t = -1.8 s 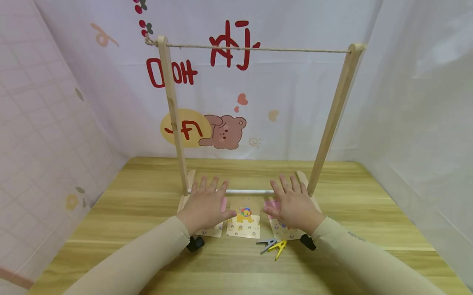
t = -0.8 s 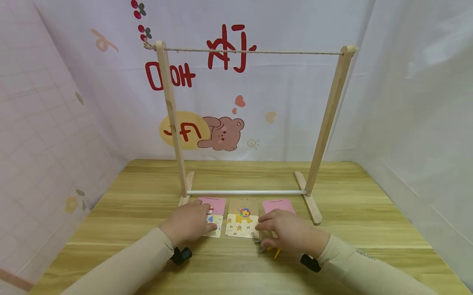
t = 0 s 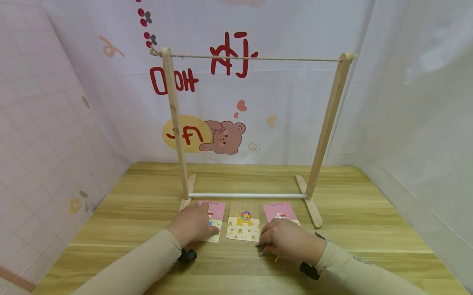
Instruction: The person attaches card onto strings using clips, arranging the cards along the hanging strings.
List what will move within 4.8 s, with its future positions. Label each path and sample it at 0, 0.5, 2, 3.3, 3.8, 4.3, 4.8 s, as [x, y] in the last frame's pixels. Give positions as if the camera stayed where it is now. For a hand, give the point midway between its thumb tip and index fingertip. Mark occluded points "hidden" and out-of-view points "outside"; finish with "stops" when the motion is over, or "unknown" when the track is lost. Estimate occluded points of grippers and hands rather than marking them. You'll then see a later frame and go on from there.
pink and yellow bunny card: [211, 220] [212, 223] [212, 206] [213, 178] [213, 166] [212, 151] [210, 135]
gray clothespin: [261, 248] [260, 247] [259, 241] [251, 199] [243, 179] [236, 156] [230, 126]
left hand: [211, 225] [212, 224] [213, 200] [211, 174] [211, 163] [209, 148] [208, 131]
right hand: [262, 252] [262, 251] [258, 243] [250, 202] [244, 180] [240, 156] [234, 126]

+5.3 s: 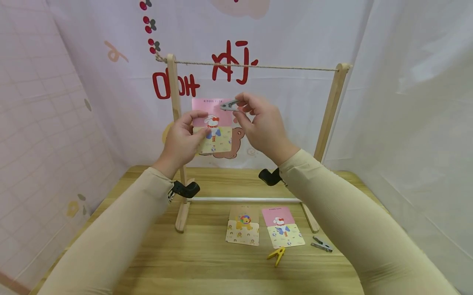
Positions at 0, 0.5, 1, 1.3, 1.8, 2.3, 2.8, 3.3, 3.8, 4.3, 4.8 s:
pink and yellow bunny card: [212, 125] [211, 114] [210, 106] [210, 102] [210, 96] [211, 94] [212, 94] [213, 94] stops
gray clothespin: [230, 106] [230, 87] [230, 66] [228, 60] [224, 60] stops
left hand: [209, 122] [209, 110] [208, 101] [209, 96] [209, 91] [210, 91] [210, 91] [210, 91] [210, 93] [210, 99] [209, 114]
right hand: [234, 107] [235, 88] [233, 66] [230, 59] [225, 56] [227, 54] [226, 52] [225, 54] [226, 53] [241, 70] [259, 103]

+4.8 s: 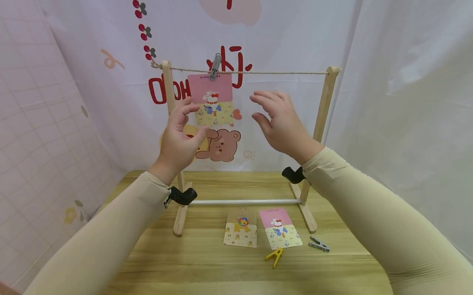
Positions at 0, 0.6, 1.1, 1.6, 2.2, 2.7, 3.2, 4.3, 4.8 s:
left hand: [203, 118] [229, 163] [238, 185] [241, 201] [242, 216] [239, 224] [238, 231] [237, 227] [236, 224]
right hand: [251, 106] [262, 156] [264, 180] [268, 202] [269, 231] [271, 247] [272, 253] [274, 258] [274, 259]

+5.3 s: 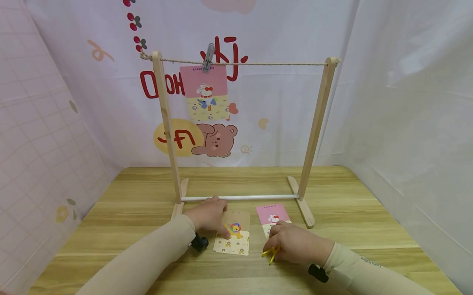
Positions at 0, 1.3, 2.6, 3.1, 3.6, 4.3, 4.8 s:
tan lion card: [233, 232] [232, 233] [232, 232] [233, 235] [233, 231] [234, 230] [233, 222]
left hand: [229, 227] [225, 229] [227, 227] [224, 235] [223, 233] [229, 225] [235, 214]

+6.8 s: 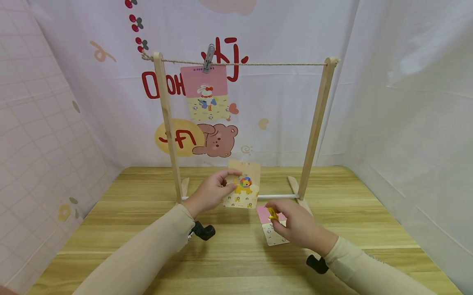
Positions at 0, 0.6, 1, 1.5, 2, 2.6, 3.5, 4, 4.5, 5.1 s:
tan lion card: [242, 184] [243, 174] [244, 167] [246, 159] [247, 150] [248, 138] [248, 118] [247, 105] [248, 98] [248, 94]
yellow clothespin: [273, 214] [274, 199] [273, 187] [271, 169] [270, 153] [269, 131] [267, 96] [266, 73] [261, 62] [261, 62]
left hand: [240, 181] [241, 170] [241, 163] [243, 154] [244, 146] [243, 134] [244, 113] [243, 101] [244, 92] [244, 90]
right hand: [270, 217] [274, 202] [274, 189] [273, 171] [273, 154] [274, 132] [274, 98] [269, 74] [267, 59] [264, 57]

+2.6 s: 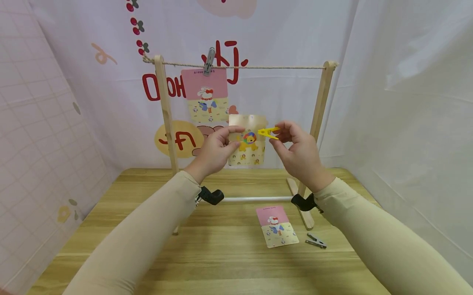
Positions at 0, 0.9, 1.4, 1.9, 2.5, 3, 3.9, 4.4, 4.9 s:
tan lion card: [248, 140] [248, 120] [247, 107] [248, 101] [248, 97] [248, 96] [249, 96] stops
yellow clothespin: [268, 133] [266, 99] [265, 76] [261, 65] stops
left hand: [243, 136] [244, 116] [243, 103] [244, 94] stops
right hand: [274, 134] [273, 100] [269, 77] [266, 62] [264, 60] [263, 58] [265, 57] stops

